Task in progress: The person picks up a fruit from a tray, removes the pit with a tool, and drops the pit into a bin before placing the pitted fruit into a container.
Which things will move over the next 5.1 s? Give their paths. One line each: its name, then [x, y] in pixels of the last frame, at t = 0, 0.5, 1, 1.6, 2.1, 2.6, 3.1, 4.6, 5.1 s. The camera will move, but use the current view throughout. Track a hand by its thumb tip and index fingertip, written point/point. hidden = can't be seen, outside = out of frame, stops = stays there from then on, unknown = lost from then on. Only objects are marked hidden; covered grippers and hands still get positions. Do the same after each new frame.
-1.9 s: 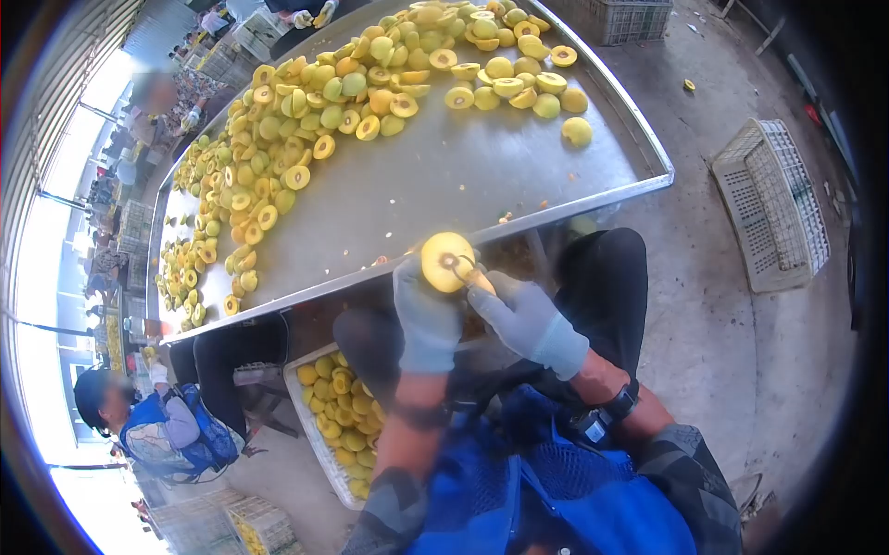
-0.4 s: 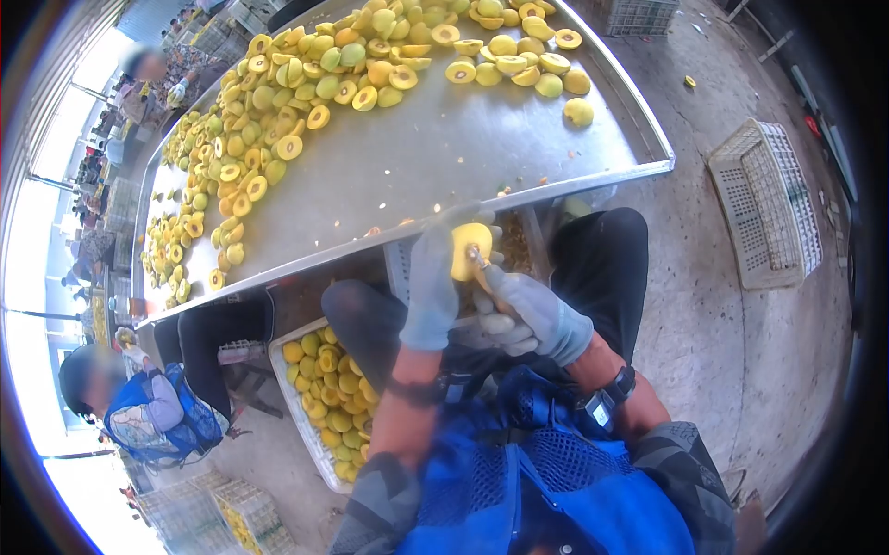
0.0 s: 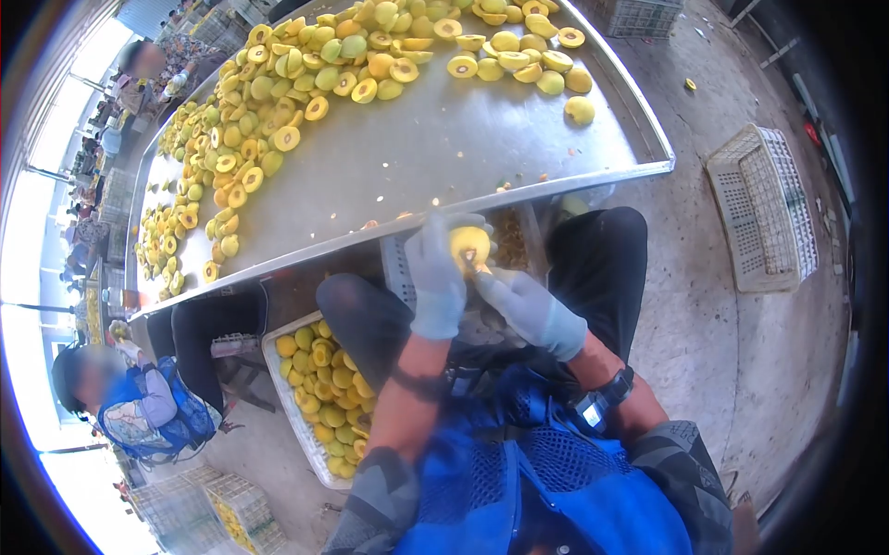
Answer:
yellow peach half: [469, 248] [481, 247] [478, 251] [473, 249] [468, 259] [472, 254] [479, 255] [460, 279] [473, 280]
left hand: [443, 214]/[479, 224] [451, 218]/[488, 217] [465, 213]/[487, 233] [461, 216]/[477, 236] [462, 222]/[478, 237] [444, 222]/[474, 227] [454, 222]/[480, 234] [478, 292]/[475, 257] [470, 268]/[474, 263]
right hand: [481, 268]/[478, 307] [497, 255]/[498, 304] [484, 269]/[480, 308] [474, 280]/[481, 284] [481, 280]/[497, 276] [475, 278]/[476, 309] [490, 270]/[491, 311] [485, 291]/[491, 270] [494, 288]/[498, 273]

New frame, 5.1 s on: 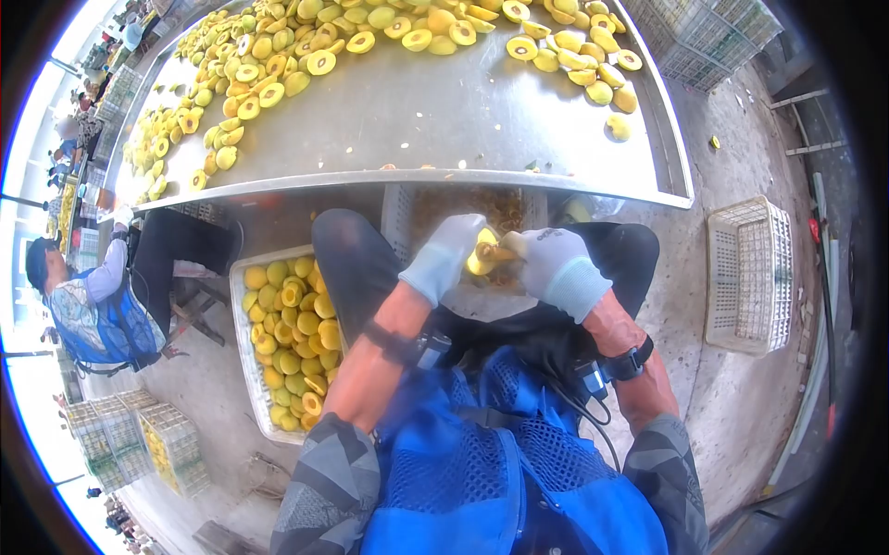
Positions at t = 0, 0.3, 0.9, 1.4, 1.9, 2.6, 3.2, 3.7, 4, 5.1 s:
wooden-handled pitting tool: [501, 253] [516, 246] [448, 237] [471, 231] [508, 230] [484, 253] [476, 260] [479, 259] [478, 262] [501, 247]
yellow peach half: [482, 251] [458, 234] [410, 236] [426, 237] [248, 257] hidden hidden hidden hidden hidden
left hand: [483, 238]/[487, 235] [460, 213]/[454, 207] [400, 215]/[421, 211] [425, 230]/[429, 211] [249, 257]/[252, 231] [337, 370]/[324, 359] [339, 371]/[330, 355] [338, 373]/[323, 363] [335, 363]/[328, 360] [266, 274]/[261, 275]
right hand: [509, 263]/[515, 250] [521, 251]/[536, 250] [446, 249]/[458, 240] [475, 240]/[493, 230] [502, 241]/[514, 236] [480, 263]/[489, 251] [471, 269]/[481, 261] [474, 268]/[483, 260] [473, 270]/[483, 265] [499, 254]/[506, 259]

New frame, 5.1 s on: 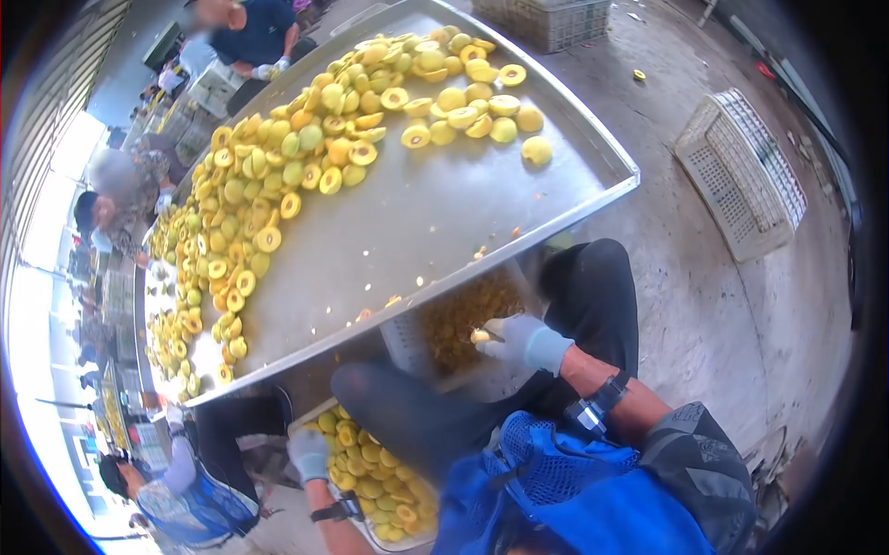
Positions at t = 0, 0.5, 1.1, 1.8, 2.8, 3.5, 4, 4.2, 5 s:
wooden-handled pitting tool: [482, 336] [483, 339] [515, 289] [486, 285] [488, 317] [484, 350] [497, 335] [488, 342] [468, 331]
yellow peach half: [536, 151] [536, 151] [472, 196] [462, 283] [476, 292] [485, 315] [494, 300] [472, 291] hidden
left hand: [315, 430]/[311, 432] [519, 165]/[517, 141] [468, 178]/[476, 172] [465, 271]/[466, 253] [443, 270]/[489, 283] [475, 293]/[496, 309] [456, 280]/[492, 295] [426, 281]/[456, 283] [380, 479]/[367, 479]
right hand: [481, 345]/[493, 340] [484, 343]/[493, 344] [518, 294]/[509, 304] [487, 299]/[480, 317] [481, 330]/[477, 350] [490, 333]/[502, 370] [505, 318]/[520, 357] [494, 331]/[512, 365] [464, 315]/[463, 339]

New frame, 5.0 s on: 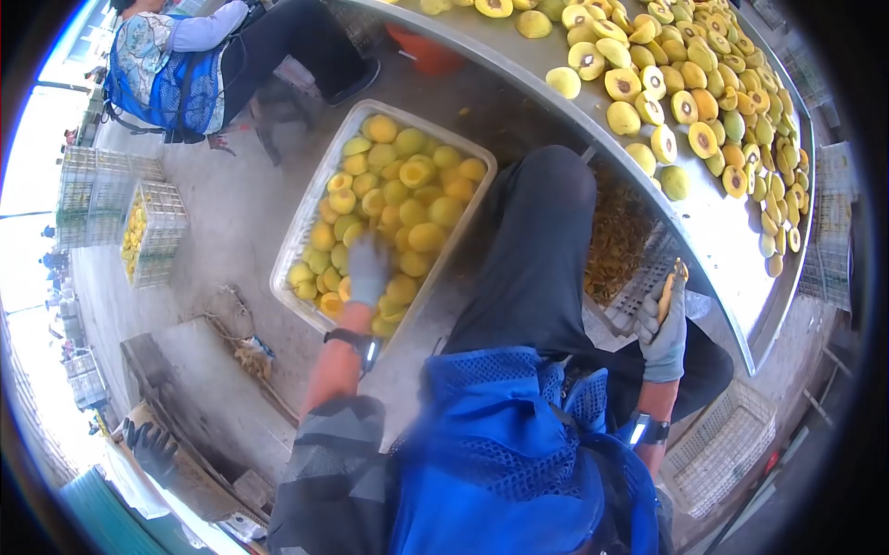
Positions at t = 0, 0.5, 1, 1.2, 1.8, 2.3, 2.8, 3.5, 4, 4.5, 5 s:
wooden-handled pitting tool: [668, 291] [649, 284] [649, 289] [660, 295] [723, 304] [721, 312] [706, 314] [745, 314] [721, 321] [735, 321] [703, 323]
yellow peach half: [664, 143] [664, 143] [664, 143] [678, 154] [724, 234] [714, 277] [718, 289] [711, 284] [700, 286] [699, 302] [699, 299]
left hand: [384, 244]/[370, 228] [381, 248]/[374, 240] [679, 148]/[663, 126] [682, 165]/[674, 143] [735, 248]/[738, 224] [726, 238]/[726, 249] [734, 264]/[739, 264] [723, 281]/[724, 252] [713, 254]/[717, 258] [717, 278]/[713, 274] [714, 272]/[715, 280]
right hand: [681, 282]/[658, 288] [659, 274]/[632, 290] [654, 286]/[631, 301] [664, 293]/[644, 300] [723, 317]/[702, 314] [720, 322]/[696, 325] [701, 325]/[688, 322] [729, 317]/[733, 298] [706, 335]/[711, 318] [721, 325]/[730, 306] [696, 337]/[697, 327]

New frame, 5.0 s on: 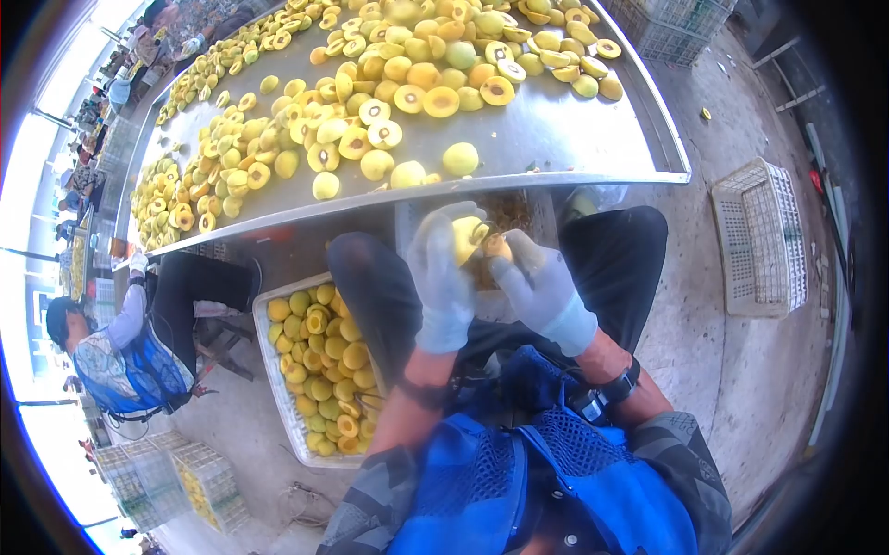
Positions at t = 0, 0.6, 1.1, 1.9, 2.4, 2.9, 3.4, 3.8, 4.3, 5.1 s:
wooden-handled pitting tool: [496, 247] [501, 248] [481, 256] [478, 258] [494, 274] [496, 268] [489, 244] [507, 242] [484, 240] [482, 255]
yellow peach half: [468, 239] [451, 233] [463, 235] [462, 236] [452, 228] [460, 233] [469, 234] [459, 223] [469, 227] [470, 238]
left hand: [438, 218]/[471, 209] [423, 218]/[450, 207] [433, 219]/[463, 209] [423, 207]/[466, 214] [413, 194]/[463, 205] [418, 195]/[474, 211] [435, 203]/[477, 206] [409, 196]/[458, 195] [438, 210]/[469, 197] [443, 218]/[475, 209]
right hand: [496, 264]/[500, 253] [505, 260]/[495, 268] [484, 265]/[481, 279] [485, 257]/[473, 292] [502, 273]/[491, 302] [500, 279]/[503, 274] [491, 248]/[488, 225] [503, 261]/[511, 244] [483, 259]/[491, 244] [472, 272]/[482, 268]

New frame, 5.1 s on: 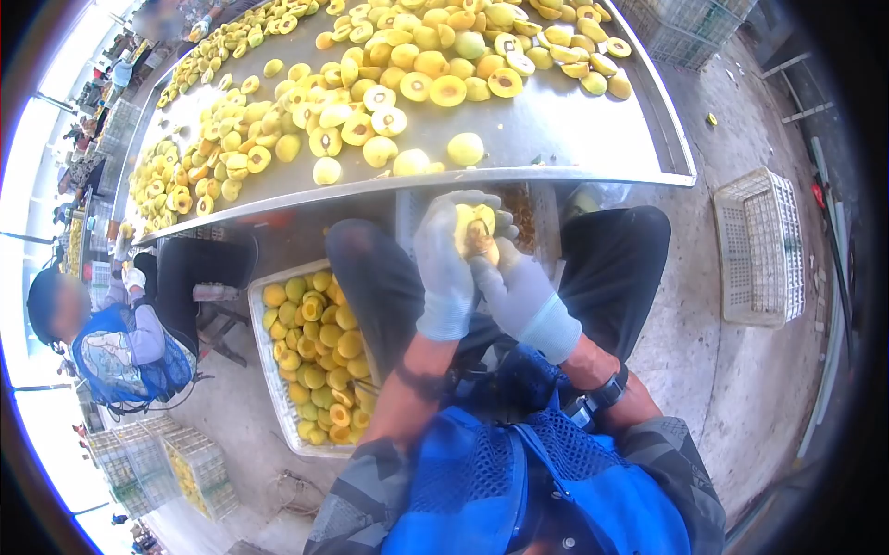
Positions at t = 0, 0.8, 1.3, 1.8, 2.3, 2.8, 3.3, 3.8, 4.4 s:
wooden-handled pitting tool: [485, 247] [485, 254] [488, 258] [483, 260] [513, 267] [496, 277] [503, 276] [505, 242] [505, 230]
yellow peach half: [474, 229] [473, 232] [481, 235] [474, 235] [488, 231] [495, 239] [485, 248] [365, 225] [278, 407]
left hand: [447, 207]/[480, 200] [454, 214]/[485, 209] [458, 217]/[495, 216] [437, 203]/[484, 210] [488, 213]/[503, 211] [469, 201]/[498, 226] [453, 211]/[492, 235] [333, 224]/[350, 207] [276, 407]/[265, 405]
right hand: [474, 263]/[484, 260] [475, 270]/[487, 260] [477, 273]/[488, 264] [479, 272]/[475, 276] [514, 261]/[512, 290] [501, 261]/[501, 297] [509, 256]/[508, 299] [508, 213]/[497, 261] [505, 206]/[495, 230]

